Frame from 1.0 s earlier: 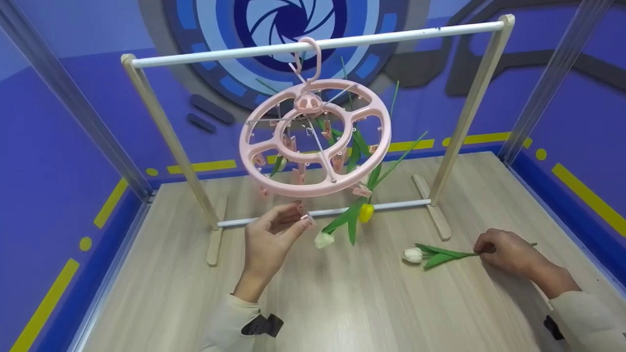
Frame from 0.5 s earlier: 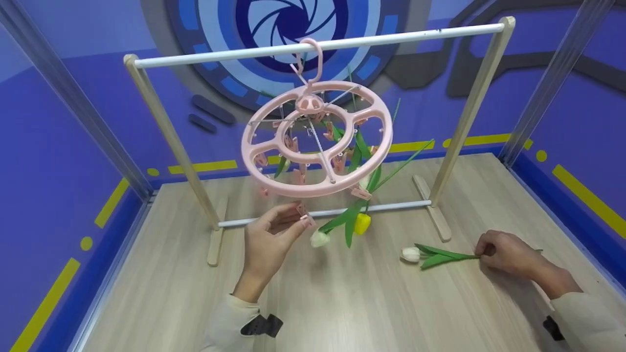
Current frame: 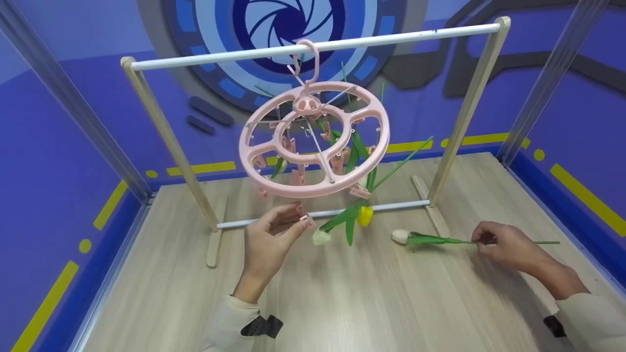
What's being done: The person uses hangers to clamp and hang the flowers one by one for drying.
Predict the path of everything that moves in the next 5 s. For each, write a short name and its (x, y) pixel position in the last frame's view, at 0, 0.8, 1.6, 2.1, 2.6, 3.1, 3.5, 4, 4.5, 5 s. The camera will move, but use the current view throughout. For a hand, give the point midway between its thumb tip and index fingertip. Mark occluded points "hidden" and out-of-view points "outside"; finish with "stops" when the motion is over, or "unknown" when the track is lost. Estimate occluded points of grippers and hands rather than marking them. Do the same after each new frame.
pale pink tulip with green stem: (450, 241) (429, 234) (395, 239) (372, 233) (349, 227) (340, 224) (340, 223) (339, 225) (335, 222) (325, 208)
left hand: (309, 218) (309, 218) (312, 218) (315, 218) (316, 218) (320, 218) (323, 218) (323, 219) (320, 216) (303, 209)
right hand: (477, 248) (449, 239) (414, 241) (390, 232) (368, 227) (354, 227) (349, 227) (345, 229) (344, 226) (381, 196)

